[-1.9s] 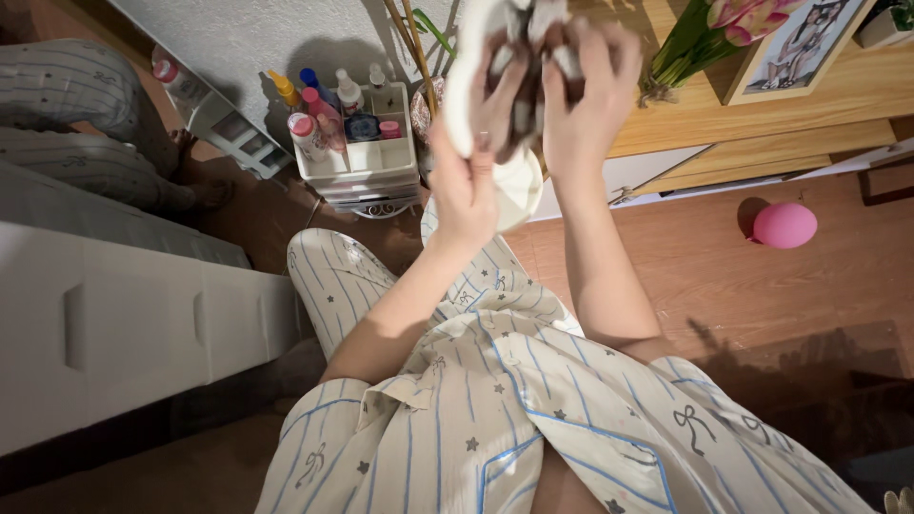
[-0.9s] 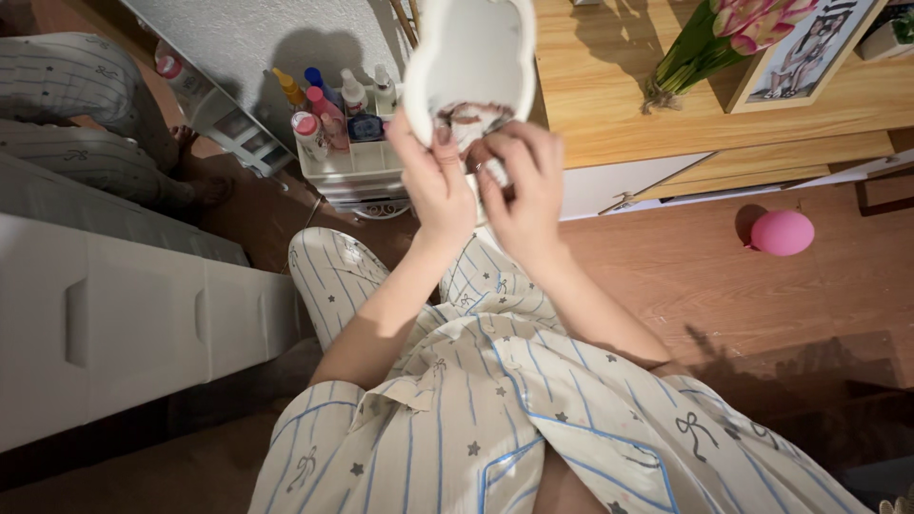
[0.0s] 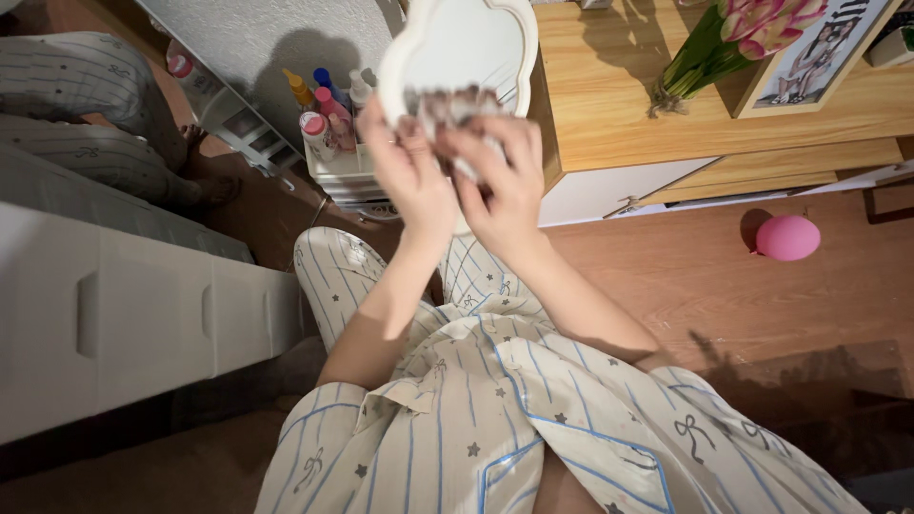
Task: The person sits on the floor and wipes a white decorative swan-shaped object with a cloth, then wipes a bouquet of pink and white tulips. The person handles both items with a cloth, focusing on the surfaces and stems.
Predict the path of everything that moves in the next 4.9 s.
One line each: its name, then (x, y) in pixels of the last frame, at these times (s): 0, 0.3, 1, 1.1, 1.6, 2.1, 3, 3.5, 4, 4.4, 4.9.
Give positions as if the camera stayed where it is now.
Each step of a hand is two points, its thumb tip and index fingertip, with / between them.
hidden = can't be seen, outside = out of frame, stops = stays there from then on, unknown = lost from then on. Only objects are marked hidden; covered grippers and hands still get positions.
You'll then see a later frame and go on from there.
white flower-shaped mirror with curved stem: (460, 64) (471, 86) (481, 93) (472, 94) (465, 83) (452, 106) (403, 143) (407, 141) (400, 139) (381, 132) (453, 94)
round white mirror base tray: (460, 211) (468, 207) (477, 229) hidden hidden hidden hidden (407, 248) stops
brown and white patterned cloth: (464, 126) (545, 58) (515, 89) (540, 66) (474, 161) (540, 136) (459, 167) (470, 163) (458, 172) (447, 242) (524, 210)
left hand: (407, 121)/(386, 87) (427, 122)/(418, 92) (441, 138)/(424, 103) (440, 144)/(415, 109) (410, 123)/(392, 97) (385, 125)/(382, 104) (486, 200)/(454, 135) (390, 176)/(441, 142) (392, 157)/(426, 139) (435, 165)/(331, 111) (511, 139)/(399, 72)
right hand: (466, 166)/(457, 138) (537, 97)/(545, 55) (503, 100)/(516, 63) (529, 66)/(552, 33) (465, 188)/(466, 160) (509, 137)/(528, 102) (448, 168)/(444, 148) (453, 144)/(454, 126) (450, 176)/(443, 162) (448, 198)/(434, 182) (504, 182)/(506, 160)

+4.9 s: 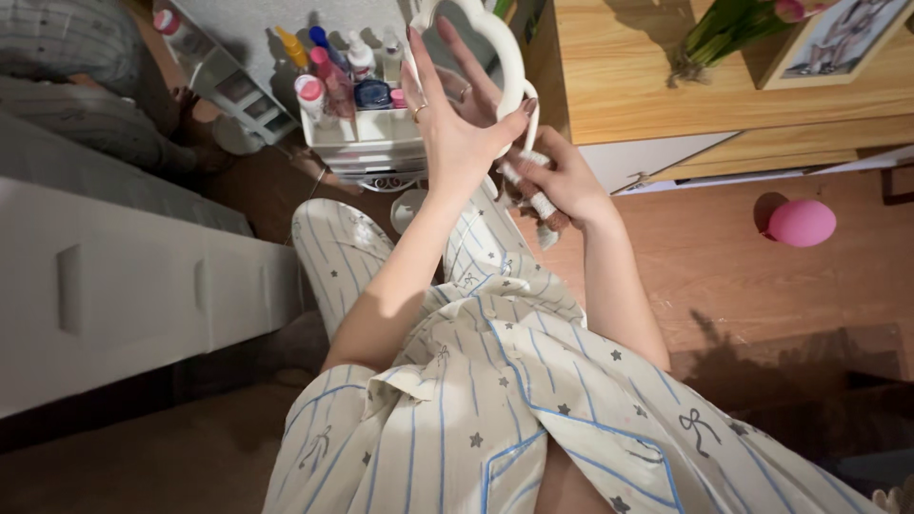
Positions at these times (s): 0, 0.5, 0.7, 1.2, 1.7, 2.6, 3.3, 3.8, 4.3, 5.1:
white flower-shaped mirror with curved stem: (466, 64) (505, 55) (509, 66) (508, 60) (494, 73) (488, 68) (497, 57) (470, 62) (451, 55) (484, 76)
brown and white patterned cloth: (534, 193) (578, 131) (520, 120) (505, 104) (537, 58) (539, 54) (502, 99) (494, 106) (500, 116) (519, 50)
left hand: (525, 116)/(409, 36) (465, 81)/(443, 67) (469, 100)/(443, 58) (470, 119)/(454, 62) (470, 131)/(455, 72) (458, 130)/(444, 79) (466, 126)/(440, 73) (442, 111)/(417, 69) (401, 87)/(388, 57) (442, 106)/(429, 65)
right hand: (515, 162)/(517, 139) (591, 112)/(593, 95) (527, 116)/(535, 86) (496, 104)/(502, 74) (526, 51)/(537, 17) (530, 44)/(538, 12) (495, 85)/(500, 53) (487, 102)/(484, 78) (480, 143)/(464, 129) (486, 86)/(475, 62)

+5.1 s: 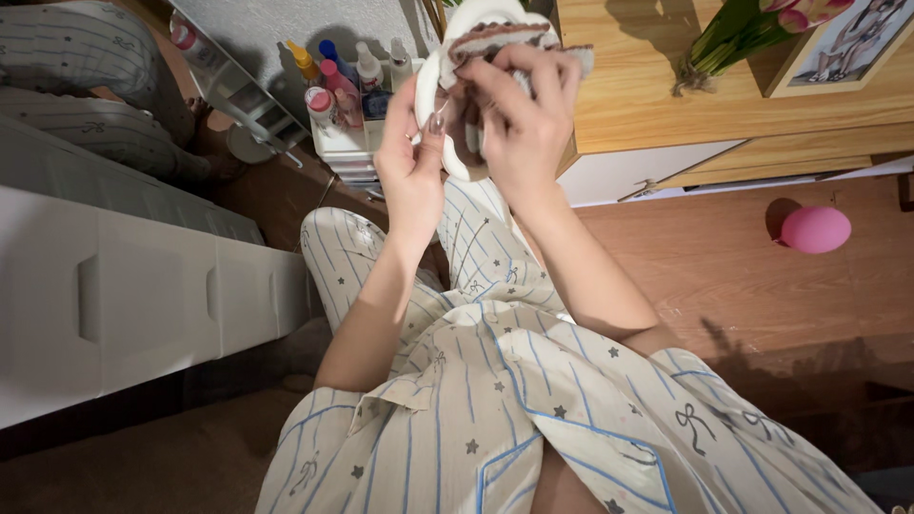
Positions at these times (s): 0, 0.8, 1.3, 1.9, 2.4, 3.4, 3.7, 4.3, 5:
white flower-shaped mirror with curved stem: (478, 86) (489, 79) (470, 80) (505, 68) (497, 59) (633, 41) (644, 38) (863, 183) (863, 183)
brown and white patterned cloth: (511, 60) (521, 72) (532, 54) (512, 95) (541, 109) (610, 124) (618, 115) (601, 70) (519, 120)
left hand: (438, 116)/(424, 77) (455, 139)/(443, 82) (441, 127)/(425, 104) (452, 123)/(439, 91) (426, 106)/(413, 82) (567, 89)/(554, 79) (573, 91)/(566, 59) (564, 94)/(571, 65) (518, 123)/(518, 91)
right hand: (481, 95)/(469, 73) (495, 78)/(493, 55) (524, 55)/(534, 30) (492, 91)/(490, 68) (528, 118)/(528, 94) (593, 128)/(604, 108) (600, 127)/(612, 102) (592, 86)/(605, 53) (546, 120)/(539, 103)

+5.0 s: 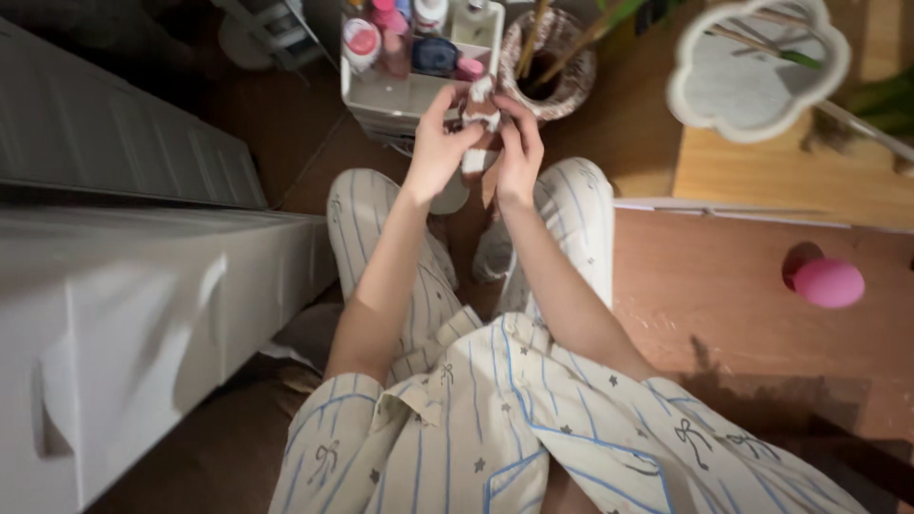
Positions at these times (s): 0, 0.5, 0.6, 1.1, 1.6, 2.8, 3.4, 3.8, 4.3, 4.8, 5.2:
round white mirror base tray: (450, 194) (450, 194) (450, 194) (503, 311) (446, 263) (344, 195) (333, 251) (313, 222) (331, 285) (327, 217) (334, 229)
brown and white patterned cloth: (481, 123) (489, 165) (495, 171) (530, 236) (446, 195) (391, 145) (398, 158) (374, 187) (406, 147) (395, 196) (388, 184)
left hand: (480, 126)/(477, 91) (488, 182)/(480, 152) (494, 192)/(484, 160) (527, 256)/(517, 234) (456, 217)/(433, 193) (377, 137)/(367, 126) (378, 168)/(371, 150) (344, 171)/(340, 156) (363, 172)/(358, 152) (337, 154)/(337, 134) (354, 169)/(343, 144)
right hand: (510, 120)/(501, 102) (493, 188)/(492, 187) (497, 189)/(494, 189) (531, 209)/(508, 201) (485, 212)/(488, 209) (413, 161)/(420, 110) (392, 176)/(400, 132) (380, 198)/(374, 174) (412, 161)/(408, 137) (416, 217)/(391, 201) (384, 181)/(379, 156)

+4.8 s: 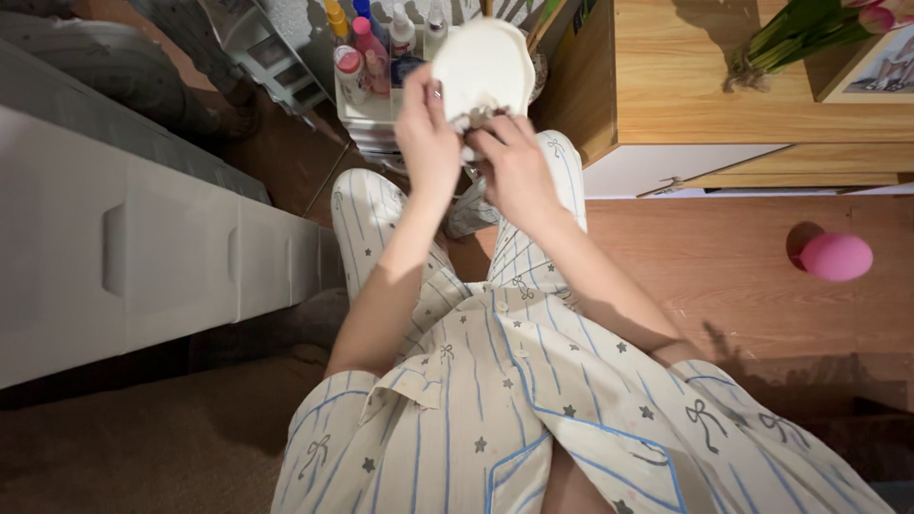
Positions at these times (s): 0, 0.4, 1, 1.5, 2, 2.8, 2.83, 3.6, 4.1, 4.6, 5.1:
round white mirror base tray: (483, 79) (496, 80) (471, 51) (498, 92) (507, 64) (474, 42) (472, 45) (505, 64) (500, 55) (504, 54) (514, 83)
brown and white patterned cloth: (478, 136) (480, 118) (478, 135) (527, 65) (491, 88) (484, 103) (487, 103) (527, 55) (528, 89) (538, 68) (548, 58)
left hand: (432, 86)/(437, 67) (449, 100)/(446, 72) (427, 76)/(423, 49) (456, 100)/(456, 70) (453, 100)/(449, 74) (411, 55)/(416, 27) (412, 56)/(417, 30) (469, 105)/(463, 77) (454, 77)/(453, 52) (455, 76)/(454, 57) (470, 84)/(472, 58)
right hand: (492, 161)/(475, 139) (477, 114)/(479, 88) (474, 130)/(469, 105) (520, 73)/(531, 48) (479, 101)/(476, 74) (477, 135)/(467, 117) (486, 128)/(477, 111) (524, 41)/(532, 15) (526, 63)/(527, 50) (511, 110)/(500, 90) (532, 64)/(535, 38)

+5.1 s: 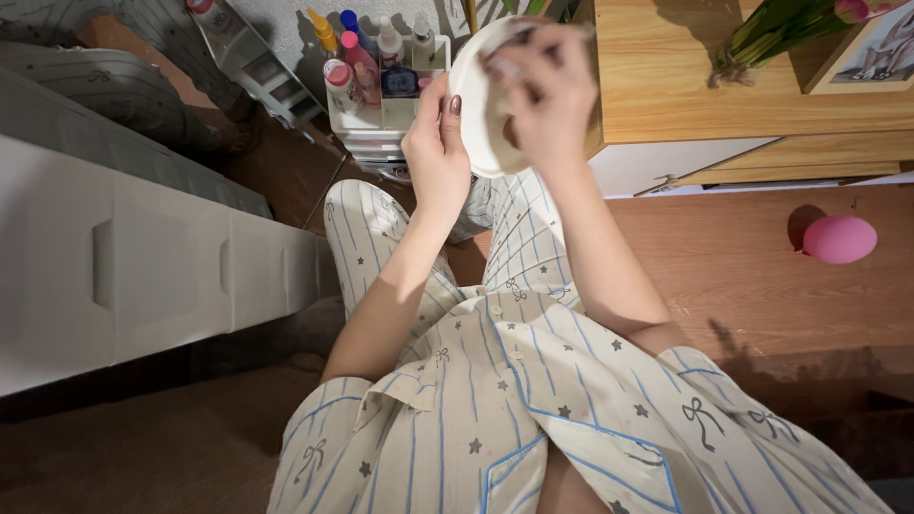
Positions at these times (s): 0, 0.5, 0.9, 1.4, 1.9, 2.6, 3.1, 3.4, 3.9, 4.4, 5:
white flower-shaped mirror with curved stem: hidden hidden hidden hidden hidden hidden (530, 176) (521, 135) (616, 52) (698, 52) (692, 39)
round white mirror base tray: (493, 97) (452, 61) (455, 64) (461, 81) (452, 95) (447, 116) (470, 113) (455, 87) (483, 63) (564, 121) (613, 111)
brown and white patterned cloth: (526, 71) (470, 122) (462, 130) (491, 106) (467, 113) (467, 129) (490, 129) (461, 93) (480, 85) (568, 135) (547, 126)
left hand: (450, 101)/(450, 76) (413, 89)/(406, 69) (408, 90)/(402, 68) (453, 106)/(460, 72) (467, 136)/(453, 126) (464, 139)/(451, 135) (483, 147)/(469, 141) (464, 109)/(448, 104) (439, 93)/(434, 81) (533, 127)/(536, 122) (509, 98)/(514, 94)
right hand: (510, 78)/(510, 53) (468, 136)/(464, 125) (462, 136)/(454, 121) (504, 65)/(498, 53) (486, 107)/(472, 83) (492, 151)/(496, 134) (503, 184)/(515, 178) (512, 139)/(512, 134) (638, 86)/(647, 34) (694, 78)/(716, 38) (679, 65)/(692, 51)

